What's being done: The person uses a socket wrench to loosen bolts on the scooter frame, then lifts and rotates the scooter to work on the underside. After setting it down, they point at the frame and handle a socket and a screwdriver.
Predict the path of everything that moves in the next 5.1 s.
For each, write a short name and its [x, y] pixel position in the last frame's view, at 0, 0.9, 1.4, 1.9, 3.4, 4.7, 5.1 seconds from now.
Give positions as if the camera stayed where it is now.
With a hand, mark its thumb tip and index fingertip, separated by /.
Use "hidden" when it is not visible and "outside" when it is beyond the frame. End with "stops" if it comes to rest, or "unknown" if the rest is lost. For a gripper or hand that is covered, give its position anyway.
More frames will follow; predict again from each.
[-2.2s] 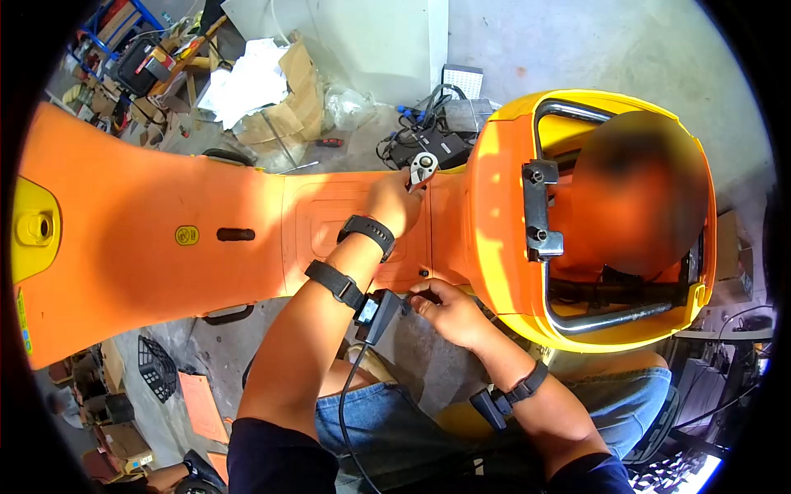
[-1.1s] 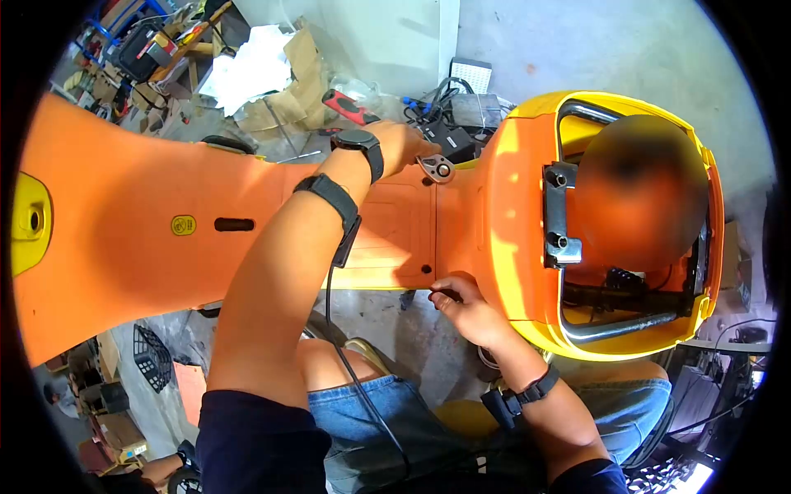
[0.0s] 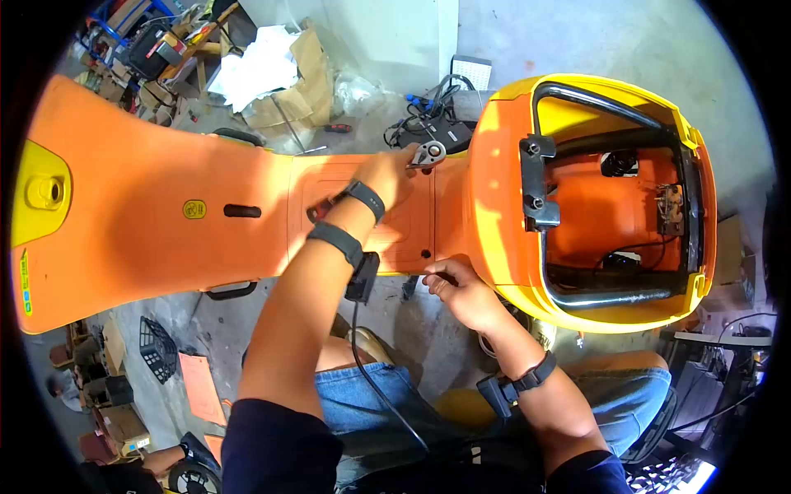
ratchet socket wrench with red and black handle: [405, 165] [431, 168] [401, 157] [392, 168] [429, 160] [445, 160] [388, 167]
left hand: [407, 167]/[421, 142] [428, 178]/[419, 155] [392, 163]/[423, 139] [424, 170]/[424, 136] [445, 155]/[423, 146] [452, 157]/[435, 151] [432, 172]/[428, 154]
right hand: [431, 276]/[430, 268] [421, 282]/[416, 272] [429, 278]/[430, 266] [546, 341]/[544, 315] [538, 325]/[566, 285] [546, 327]/[566, 287] [540, 326]/[567, 290]

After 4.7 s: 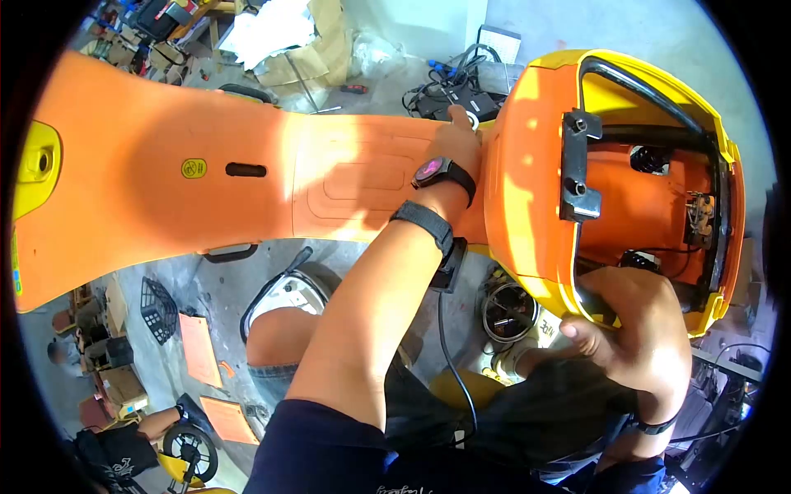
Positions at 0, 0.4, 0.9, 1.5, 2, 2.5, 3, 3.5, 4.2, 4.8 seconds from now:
ratchet socket wrench with red and black handle: [467, 128] [405, 130] [432, 127] [401, 131] [435, 123] [425, 157] [403, 113] [453, 126] [407, 122] [439, 152]
left hand: [476, 126]/[458, 118] [453, 140]/[450, 120] [460, 129]/[449, 115] [451, 132]/[451, 113] [460, 122]/[444, 110] [471, 133]/[460, 118] [449, 136]/[457, 130] [462, 118]/[441, 114] [451, 125]/[452, 114] [469, 129]/[450, 114]

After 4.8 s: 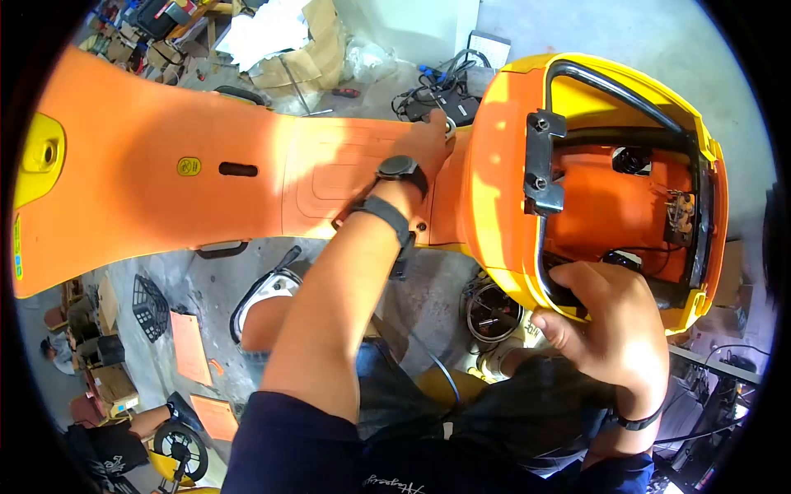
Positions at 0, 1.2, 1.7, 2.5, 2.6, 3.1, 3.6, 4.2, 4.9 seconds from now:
ratchet socket wrench with red and black handle: [423, 154] [436, 127] [385, 122] [433, 131] [433, 132] [387, 153] [389, 121] [433, 132] [388, 113]
left hand: [452, 133]/[435, 118] [447, 114]/[427, 113] [450, 128]/[439, 119] [443, 105]/[424, 110] [445, 109]/[426, 112] [446, 124]/[433, 116] [446, 133]/[438, 123] [448, 118]/[427, 115] [438, 135]/[436, 124]

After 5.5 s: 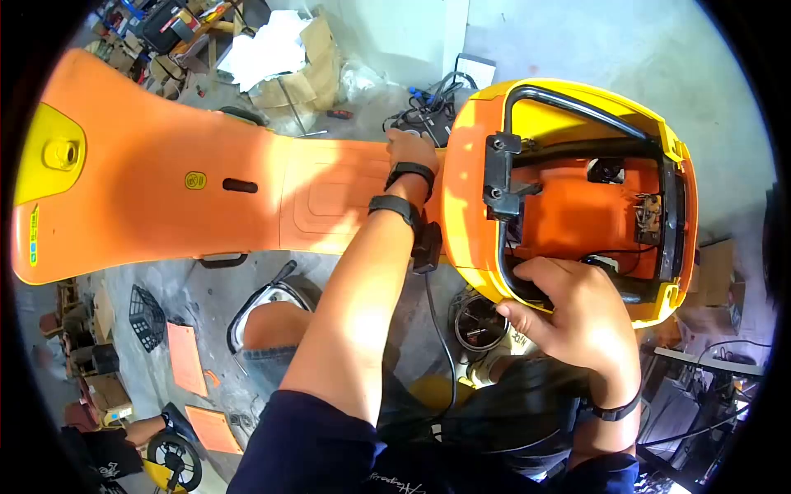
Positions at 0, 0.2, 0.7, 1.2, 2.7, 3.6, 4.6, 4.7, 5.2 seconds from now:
ratchet socket wrench with red and black handle: [414, 146] [414, 146] [380, 158] [410, 154] [399, 154] [392, 185] [420, 171] [423, 170] [418, 180]
left hand: [429, 132]/[404, 132] [424, 137]/[402, 137] [425, 150]/[417, 140] [432, 146]/[415, 137] [422, 143]/[405, 139] [416, 152]/[400, 150] [436, 178]/[424, 167] [437, 180]/[422, 169] [391, 131]/[391, 159]
right hand: [511, 307]/[529, 278] [513, 306]/[529, 275] [502, 315]/[529, 280] [507, 308]/[529, 276] [508, 310]/[527, 274] [528, 314]/[525, 259] [435, 152]/[437, 178] [434, 159]/[437, 184] [406, 167]/[424, 179]

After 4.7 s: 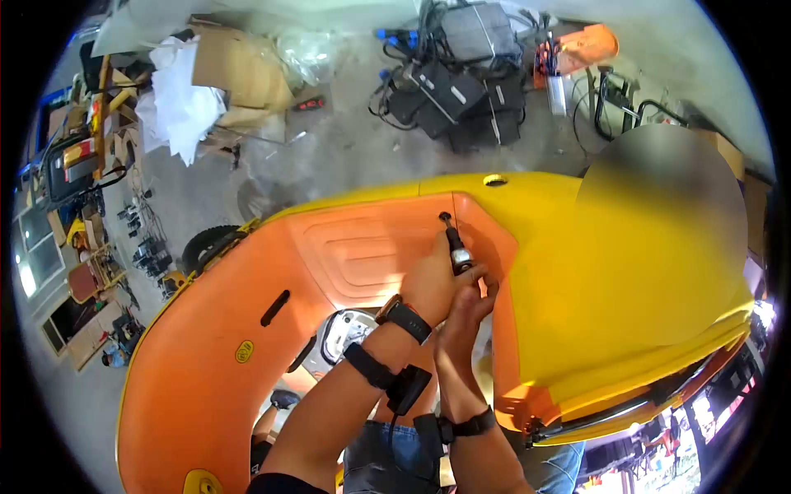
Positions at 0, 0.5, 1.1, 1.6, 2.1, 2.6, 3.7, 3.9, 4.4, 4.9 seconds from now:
ratchet socket wrench with red and black handle: [459, 262] [455, 263] [458, 267] [459, 266] [458, 255] [411, 289] [369, 227] [364, 267] [374, 273] [380, 240]
left hand: [477, 269]/[455, 245] [402, 231]/[412, 236] [360, 206]/[355, 191] [359, 207]/[356, 192] [362, 206]/[357, 191] [396, 320]/[383, 282] [341, 205]/[326, 204] [360, 277]/[368, 256] [357, 275]/[343, 278] [353, 227]/[345, 226]
right hand: [472, 282]/[477, 264] [435, 250]/[459, 250] [439, 259]/[459, 259] [442, 256]/[459, 257] [440, 240]/[450, 249] [440, 237]/[436, 252] [437, 235]/[437, 239] [446, 230]/[448, 233] [444, 241]/[448, 237] [441, 233]/[445, 234]

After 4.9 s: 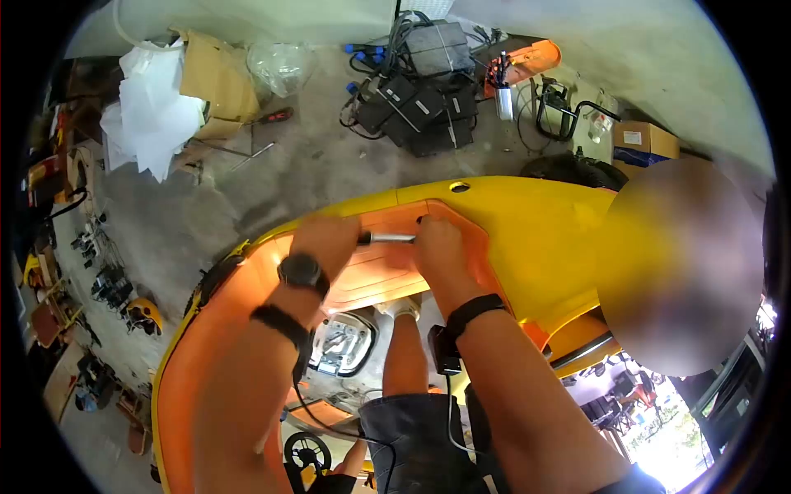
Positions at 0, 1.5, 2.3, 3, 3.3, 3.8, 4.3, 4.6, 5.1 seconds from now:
ratchet socket wrench with red and black handle: [377, 238] [413, 286] [403, 206] [391, 276] [391, 226] [425, 285] [396, 228] [377, 259] [385, 269]
left hand: [357, 229]/[348, 228] [414, 302]/[400, 303] [361, 184]/[360, 185] [371, 284]/[364, 292] [354, 215]/[347, 210] [427, 302]/[419, 307] [353, 216]/[351, 215] [354, 262]/[347, 265] [362, 271]/[354, 278]
right hand: [425, 228]/[427, 228] [427, 234]/[428, 229] [431, 248]/[445, 247] [438, 244]/[444, 231] [433, 254]/[447, 249] [433, 236]/[433, 232] [441, 251]/[450, 245] [435, 244]/[440, 238] [438, 250]/[442, 238]

